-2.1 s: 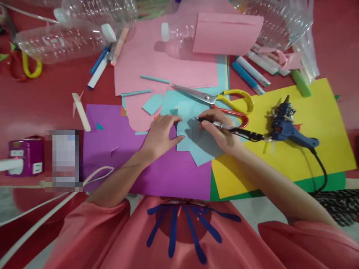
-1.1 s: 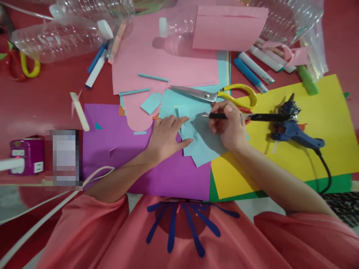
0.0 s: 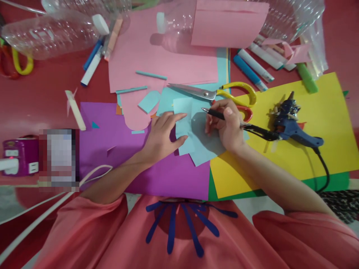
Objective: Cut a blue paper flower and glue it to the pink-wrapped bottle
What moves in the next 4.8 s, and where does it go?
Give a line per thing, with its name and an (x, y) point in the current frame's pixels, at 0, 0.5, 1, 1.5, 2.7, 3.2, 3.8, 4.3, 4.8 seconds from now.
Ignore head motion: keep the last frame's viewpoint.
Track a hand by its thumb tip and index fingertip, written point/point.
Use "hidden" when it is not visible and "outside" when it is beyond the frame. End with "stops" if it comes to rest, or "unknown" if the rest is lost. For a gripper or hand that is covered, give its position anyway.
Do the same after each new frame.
black pen: (231, 120) (229, 127) (224, 129) (222, 131) (218, 132) (220, 128) (220, 126) (224, 126) (225, 124)
left hand: (184, 134)/(186, 117) (187, 139)/(188, 120) stops
right hand: (222, 106)/(212, 114) (197, 118)/(203, 128) (192, 122)/(199, 128) (191, 122)/(198, 130) (186, 128)/(193, 133) (187, 128)/(194, 134) (188, 129)/(196, 137) (194, 121)/(199, 127) (195, 120)/(201, 127)

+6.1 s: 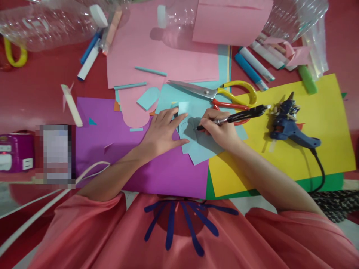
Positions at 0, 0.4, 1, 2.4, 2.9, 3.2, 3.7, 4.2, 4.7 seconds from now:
black pen: (230, 119) (221, 131) (231, 124) (231, 124) (226, 128) (228, 125) (220, 127) (217, 129) (228, 124)
right hand: (201, 120)/(209, 129) (189, 130)/(197, 136) (198, 124)/(207, 132) (200, 120)/(208, 128) (194, 128)/(203, 135) (196, 119)/(201, 127) (190, 122)/(193, 127) (186, 126)/(191, 132) (195, 117)/(203, 126)

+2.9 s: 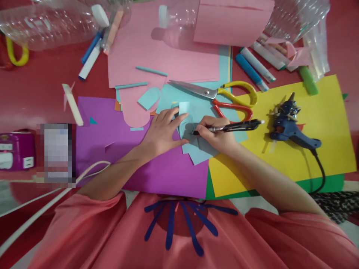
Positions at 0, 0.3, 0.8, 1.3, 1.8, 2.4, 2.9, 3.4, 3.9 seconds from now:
black pen: (227, 129) (228, 125) (221, 127) (218, 129) (229, 124) (234, 122) (231, 123) (225, 129) (223, 131)
right hand: (195, 127)/(204, 135) (197, 119)/(201, 127) (190, 122)/(194, 127) (186, 126)/(191, 132) (195, 117)/(204, 126) (200, 121)/(208, 131) (199, 123)/(207, 131) (193, 123)/(194, 127) (190, 124)/(196, 133)

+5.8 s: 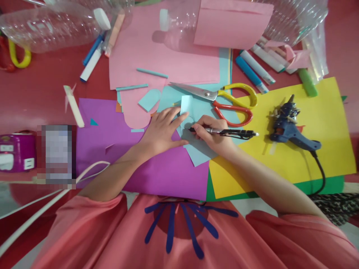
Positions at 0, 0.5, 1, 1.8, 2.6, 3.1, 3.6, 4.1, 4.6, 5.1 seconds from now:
right hand: (193, 126)/(198, 134) (191, 128)/(196, 135) (191, 129)/(197, 136) (190, 132)/(196, 141) (190, 134)/(196, 141) (190, 136)/(197, 143) (190, 136)/(197, 143) (192, 138)/(200, 146) (188, 133)/(193, 139) (192, 127)/(190, 132)

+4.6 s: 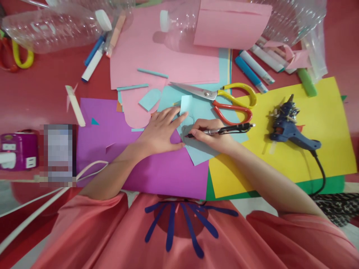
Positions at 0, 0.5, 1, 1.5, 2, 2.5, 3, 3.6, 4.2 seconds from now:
black pen: (220, 132) (224, 131) (232, 126) (230, 127) (231, 125) (233, 124) (234, 123) (232, 123) (233, 126)
right hand: (188, 132)/(193, 138) (191, 126)/(190, 131) (198, 122)/(202, 130) (197, 124)/(201, 130) (199, 124)/(205, 131) (201, 122)/(204, 129) (199, 124)/(205, 130) (200, 127)/(207, 135) (199, 126)/(206, 133)

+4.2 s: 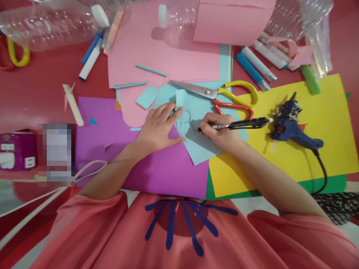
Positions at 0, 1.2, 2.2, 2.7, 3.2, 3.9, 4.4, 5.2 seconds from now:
black pen: (233, 126) (230, 127) (237, 120) (238, 118) (229, 125) (227, 126) stops
left hand: (182, 139)/(184, 109) (181, 138)/(183, 109) (187, 152)/(193, 122) (189, 161)/(197, 137) (183, 163)/(196, 142) (184, 162)/(196, 145) stops
right hand: (199, 125)/(206, 133) (199, 132)/(205, 139) (205, 108)/(206, 116) (204, 110)/(209, 119) (192, 127)/(205, 135) (191, 127)/(204, 134) (189, 125)/(199, 131) (188, 123)/(197, 127)

